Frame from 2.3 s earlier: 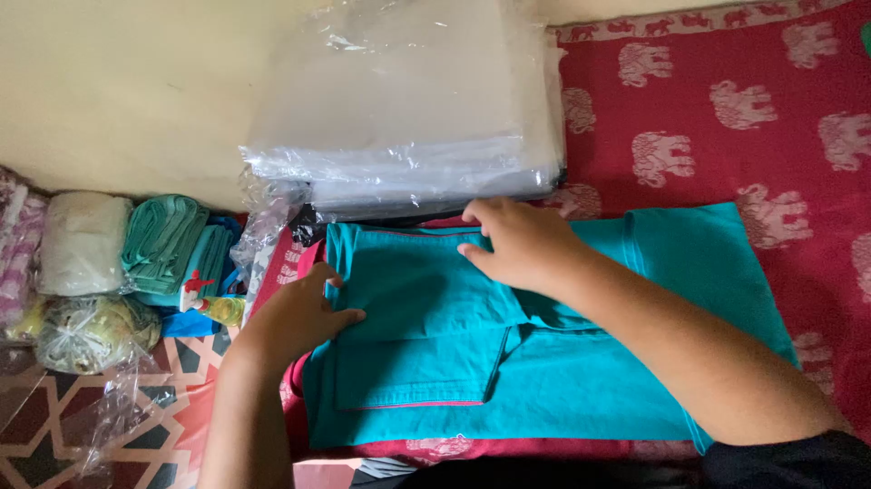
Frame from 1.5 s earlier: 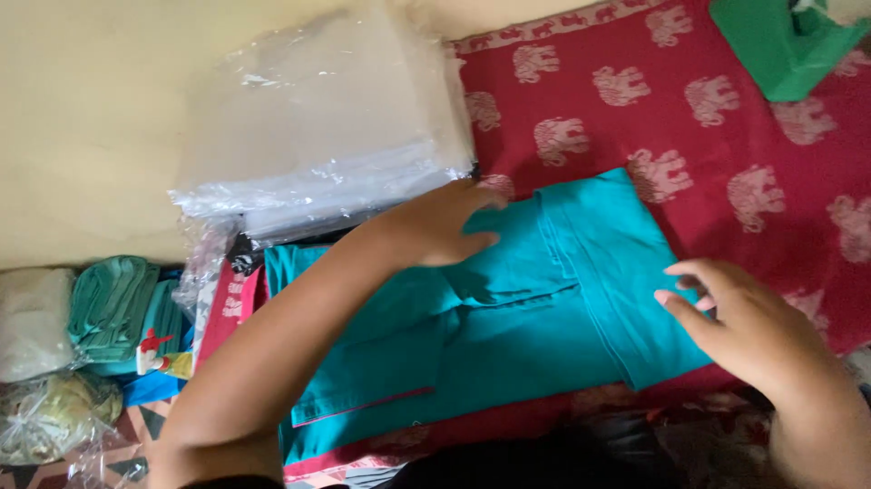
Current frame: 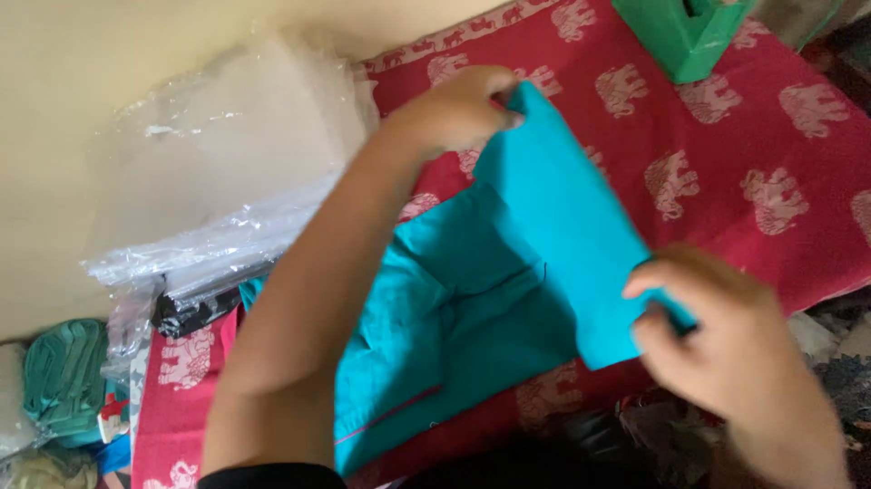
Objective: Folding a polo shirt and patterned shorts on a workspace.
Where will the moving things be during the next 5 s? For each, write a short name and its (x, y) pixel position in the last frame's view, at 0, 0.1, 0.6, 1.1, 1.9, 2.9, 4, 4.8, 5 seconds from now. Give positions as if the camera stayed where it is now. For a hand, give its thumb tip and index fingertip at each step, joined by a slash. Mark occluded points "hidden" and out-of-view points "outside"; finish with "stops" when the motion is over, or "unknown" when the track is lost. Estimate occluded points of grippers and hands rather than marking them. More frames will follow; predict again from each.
teal polo shirt with red collar: (497, 292) (457, 297) (397, 320) (371, 333) (364, 332) (363, 339) (371, 347) (370, 348) (364, 347)
left hand: (515, 124)/(519, 106) (475, 135)/(489, 114) (282, 255)/(297, 227) (283, 302)/(293, 262) (257, 321)/(244, 273) (240, 278)/(242, 267) (244, 289)/(247, 279) (244, 294)/(249, 279) (237, 286)/(240, 273)
right hand: (644, 317)/(629, 297) (570, 347)/(574, 331) (355, 434)/(328, 416) (373, 421)/(344, 393) (359, 438)/(326, 419) (371, 225)/(360, 209) (387, 242)/(397, 223) (390, 248)/(414, 243) (395, 241)/(416, 239)

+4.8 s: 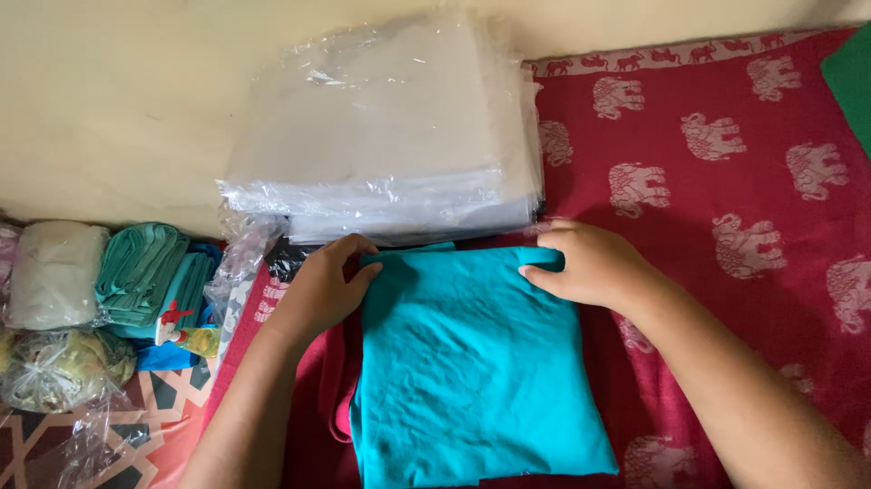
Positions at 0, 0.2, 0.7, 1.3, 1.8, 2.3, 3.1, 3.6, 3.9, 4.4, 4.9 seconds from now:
teal polo shirt with red collar: (476, 364) (476, 363) (476, 358) (476, 360) (472, 366) (470, 361) (481, 369) (479, 359) (522, 312) (739, 81) (563, 250)
left hand: (375, 270)/(379, 255) (375, 261)/(379, 249) (381, 247)/(383, 233) (415, 285)/(424, 267) (420, 299)/(432, 260) (420, 300)/(400, 238) (420, 291)/(421, 252) (433, 295)/(431, 260) (441, 249)/(437, 225) (573, 14)/outside (448, 236)/(475, 232)
right hand: (529, 272)/(553, 274) (540, 267)/(561, 272) (553, 258)/(561, 253) (510, 274)/(508, 239) (479, 327)/(472, 265) (513, 278)/(532, 247) (569, 280)/(555, 263) (558, 310)/(558, 289) (630, 266)/(619, 244) outside (571, 354)/(565, 344)

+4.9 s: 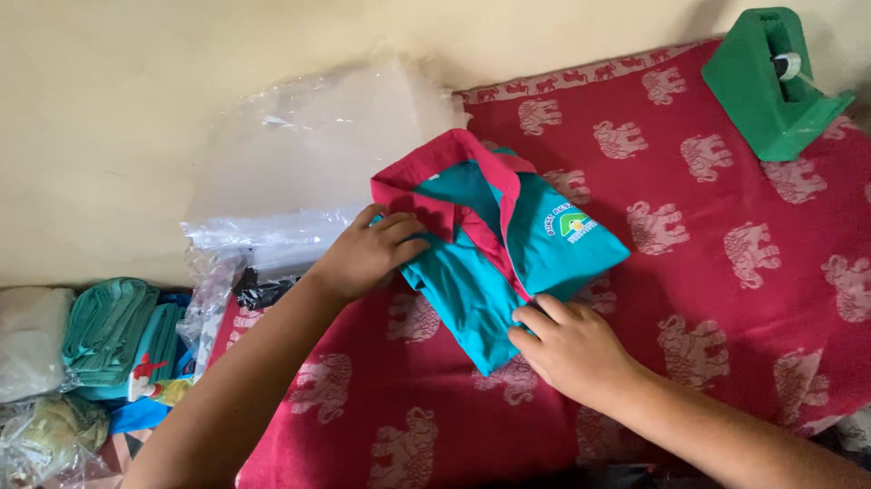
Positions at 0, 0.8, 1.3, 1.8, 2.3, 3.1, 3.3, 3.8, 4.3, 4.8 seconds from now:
left hand: (398, 249)/(422, 242) (490, 261)/(486, 248) (510, 268)/(502, 269) (514, 280)/(515, 266) (515, 274)/(510, 263) (517, 272)/(512, 274) (515, 269)/(510, 269) (522, 267)/(511, 264) (515, 268)/(511, 266) (514, 270)/(510, 265)
right hand: (524, 340)/(517, 332) (503, 266)/(526, 256) (516, 285)/(530, 274) (532, 273)/(532, 276) (538, 270)/(540, 277) (534, 274)/(528, 275) (541, 270)/(532, 275) (528, 278)/(528, 278) stops

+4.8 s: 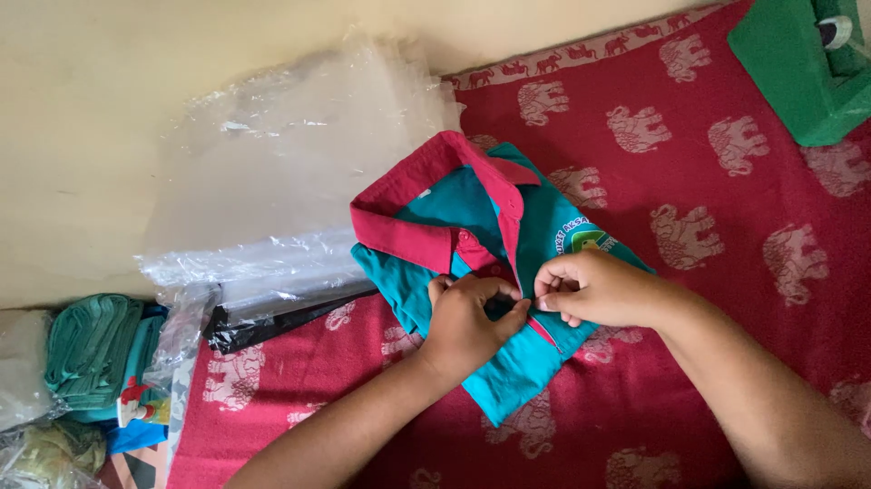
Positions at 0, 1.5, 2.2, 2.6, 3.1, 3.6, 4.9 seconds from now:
left hand: (525, 306)/(521, 298) (508, 298)/(501, 285) (491, 283)/(493, 270) (489, 276)/(497, 268) (495, 279)/(494, 269) (492, 272)/(474, 262) (494, 268)/(490, 261)
right hand: (546, 302)/(543, 302) (527, 287)/(537, 262) (524, 282)/(526, 261) (520, 272)/(521, 255) (514, 272)/(512, 259) (514, 267)/(513, 261) (507, 277)/(509, 271)

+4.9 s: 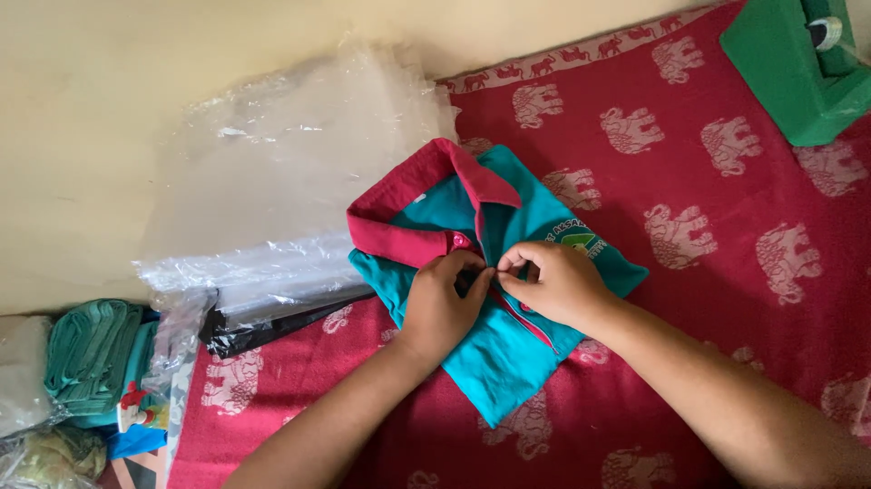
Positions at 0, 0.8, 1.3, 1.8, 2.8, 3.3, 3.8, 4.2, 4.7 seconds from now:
left hand: (488, 273)/(484, 266) (488, 280)/(480, 265) (477, 278)/(473, 265) (429, 254)/(434, 233) unknown
right hand: (501, 282)/(503, 276) (511, 272)/(505, 276) (506, 277)/(503, 263) (540, 267)/(524, 257) (476, 229)/(464, 216) (466, 239)/(455, 230) (464, 236)/(454, 230) (467, 237)/(458, 232) (475, 233)/(469, 230)

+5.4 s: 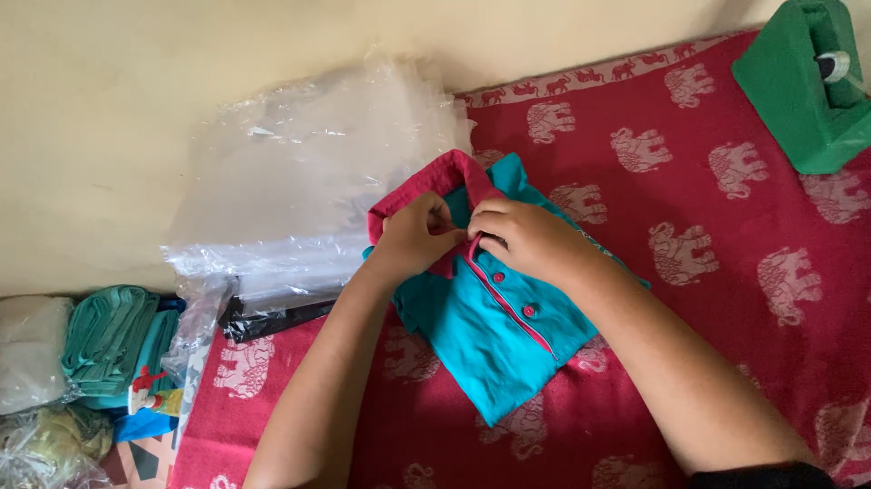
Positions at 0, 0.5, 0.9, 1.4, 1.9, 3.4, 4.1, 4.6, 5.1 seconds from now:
left hand: (458, 237)/(450, 223) (456, 239)/(450, 224) (474, 255)/(463, 236) (467, 253)/(464, 240) (469, 252)/(467, 230) (464, 226)/(454, 218) (432, 222)/(416, 214) (446, 232)/(433, 205) (503, 178)/(496, 158)
right hand: (483, 244)/(475, 235) (480, 249)/(476, 237) (480, 255)/(478, 232) (484, 257)/(485, 237) (483, 244)/(494, 242) (530, 199)/(548, 174) (521, 205)/(542, 200) (532, 196)/(539, 189) (543, 220)/(562, 214)

